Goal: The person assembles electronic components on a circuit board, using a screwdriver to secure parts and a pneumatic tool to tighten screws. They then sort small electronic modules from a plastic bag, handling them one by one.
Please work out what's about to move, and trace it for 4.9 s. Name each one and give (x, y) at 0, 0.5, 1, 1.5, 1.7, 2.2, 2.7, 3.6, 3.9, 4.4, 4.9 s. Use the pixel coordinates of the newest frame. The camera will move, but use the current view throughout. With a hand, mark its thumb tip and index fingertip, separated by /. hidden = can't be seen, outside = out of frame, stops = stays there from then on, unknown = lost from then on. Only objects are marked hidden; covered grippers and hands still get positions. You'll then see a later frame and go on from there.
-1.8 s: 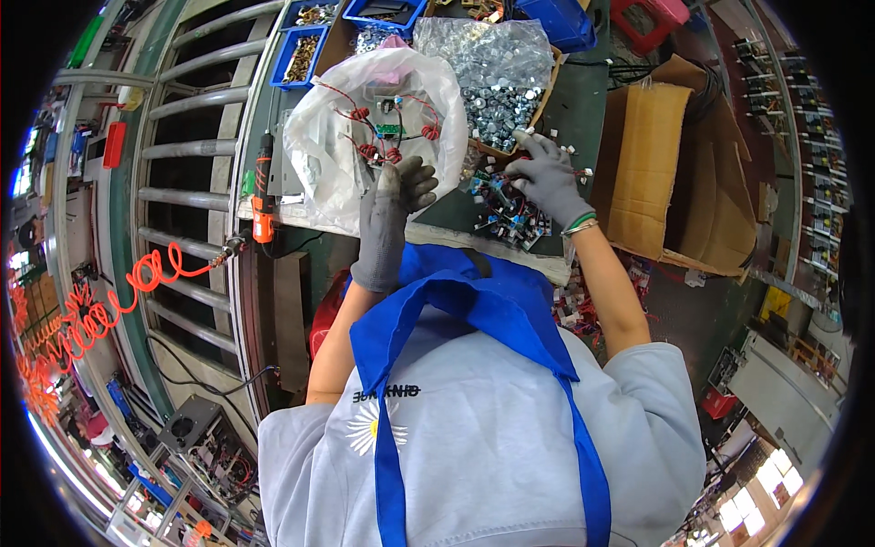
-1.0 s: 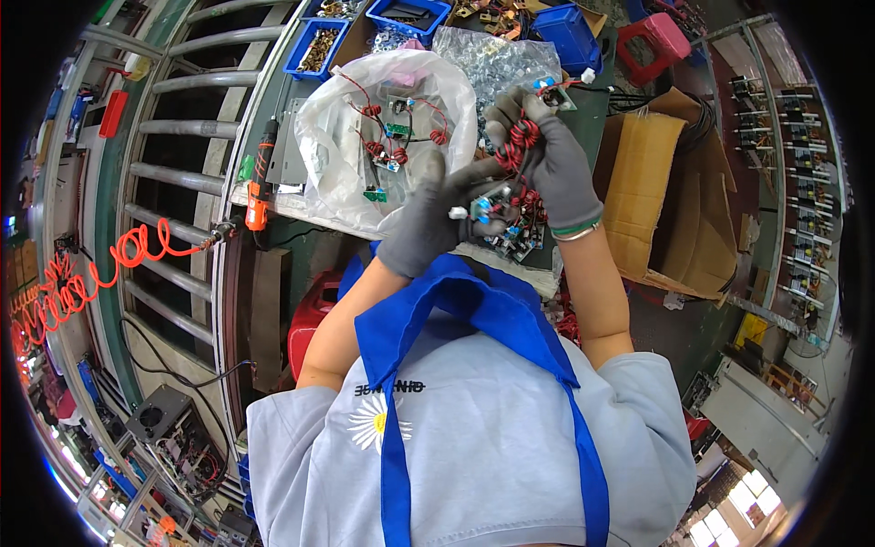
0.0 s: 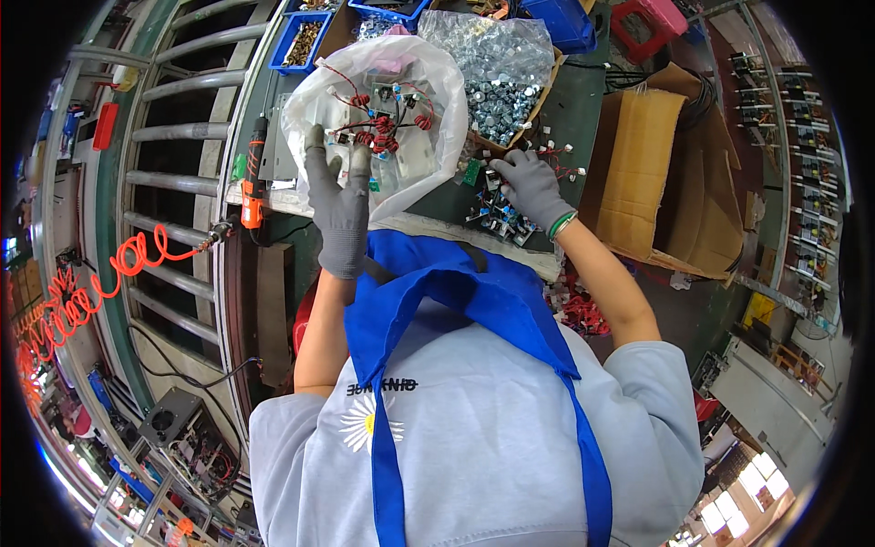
circuit module with red coiled wire: hidden (514, 164) (556, 142) (427, 115) (407, 110) (398, 109) hidden hidden hidden hidden hidden
circuit module with red coiled wire: hidden (500, 201) (524, 155) (380, 110) (359, 114) hidden hidden hidden hidden hidden hidden
circuit module with red coiled wire: hidden hidden hidden hidden hidden (532, 181) (585, 174) (606, 144) (494, 78) hidden hidden
circuit module with red coiled wire: hidden hidden hidden hidden hidden (503, 180) (496, 152) (480, 156) (389, 97) hidden hidden
left hand: (365, 151)/(316, 130) (494, 209)/(486, 194) (502, 176)/(503, 177) (342, 131)/(363, 127) (331, 138)/(331, 128) (487, 195)/(481, 185) (512, 193)/(508, 191) (470, 166)/(471, 167) (365, 116)/(368, 112) (466, 191)/(462, 174) (491, 200)/(500, 189)
right hand: (508, 188)/(498, 165) (523, 169)/(520, 161) (606, 157)/(595, 142) (482, 88)/(463, 81) (453, 101)/(437, 102) (525, 199)/(547, 184) (634, 179)/(605, 151) (696, 202)/(638, 120) (572, 107)/(500, 47) (522, 168)/(532, 160) (540, 207)/(541, 208)

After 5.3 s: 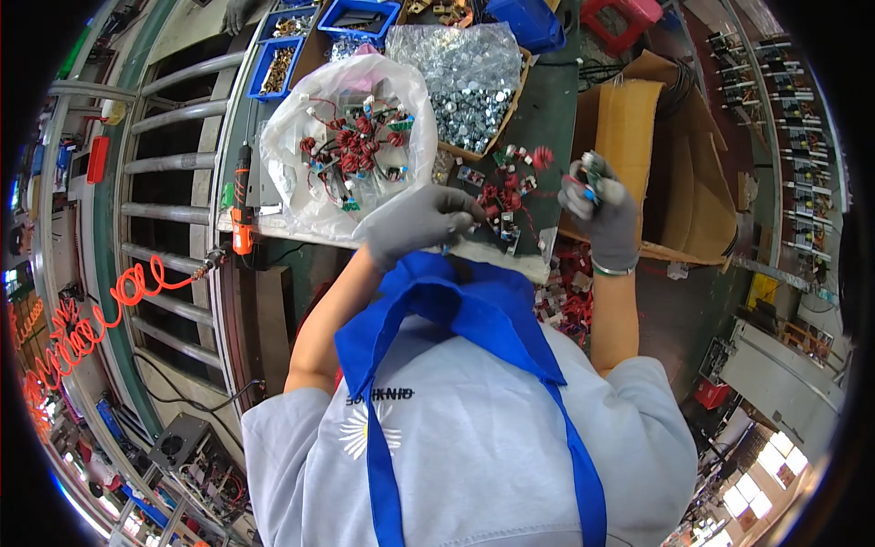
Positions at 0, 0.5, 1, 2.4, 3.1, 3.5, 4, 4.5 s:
circuit module with red coiled wire: (566, 170) (518, 141) (362, 143) hidden hidden hidden hidden hidden
circuit module with red coiled wire: (484, 213) (354, 125) hidden hidden hidden hidden hidden hidden
bunch of circuit modules with red coiled wires: hidden hidden (502, 188) (572, 144) (357, 126) stops
circuit module with red coiled wire: hidden hidden hidden hidden hidden (485, 215) (486, 217) (601, 188)
circuit module with red coiled wire: hidden hidden hidden hidden hidden (478, 189) (476, 183) (473, 167)
left hand: (464, 209)/(478, 204) (353, 147)/(379, 139) (318, 165)/(315, 156) (475, 207)/(480, 187) (474, 203)/(471, 195) (458, 193)/(465, 176) (468, 190)/(469, 182) (459, 147)/(480, 159)
right hand: (619, 191)/(592, 170) (571, 158)/(546, 118) (394, 191)/(395, 159) (650, 134)/(570, 73) (361, 129)/(369, 134) (491, 169)/(489, 169) (495, 227)/(502, 221) (598, 182)/(574, 182)

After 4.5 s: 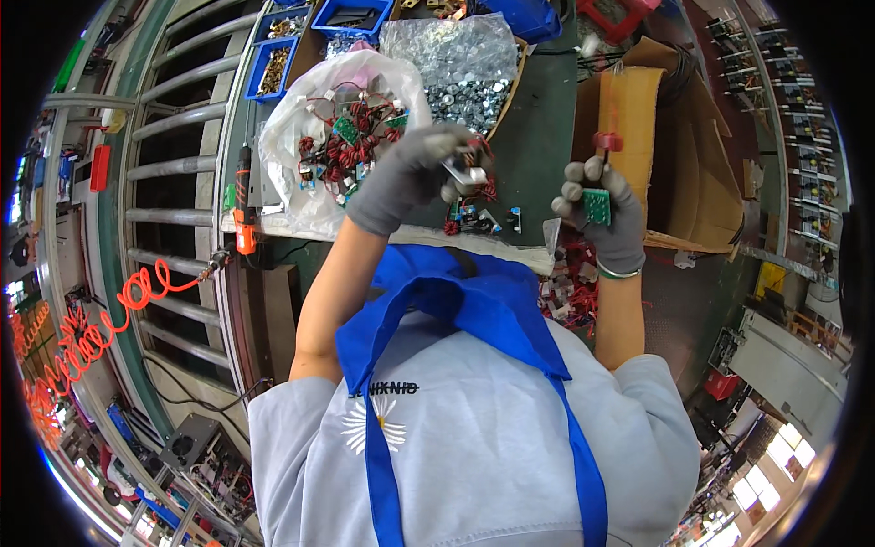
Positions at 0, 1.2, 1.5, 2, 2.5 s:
circuit module with red coiled wire: (602, 175) (378, 135) (378, 135) hidden hidden
circuit module with red coiled wire: (470, 159) (338, 147) (338, 147) hidden hidden
bunch of circuit modules with red coiled wires: (479, 202) (479, 202) (482, 196) (475, 131) (350, 132)
left hand: (453, 139)/(476, 150) (369, 179)/(359, 156) (475, 203)/(467, 191) (444, 127)/(458, 131) (304, 193)/(292, 178)
right hand: (597, 169)/(573, 170) (495, 174)/(496, 162) (500, 204)/(504, 197) (498, 155)/(484, 143) (460, 224)/(454, 176)

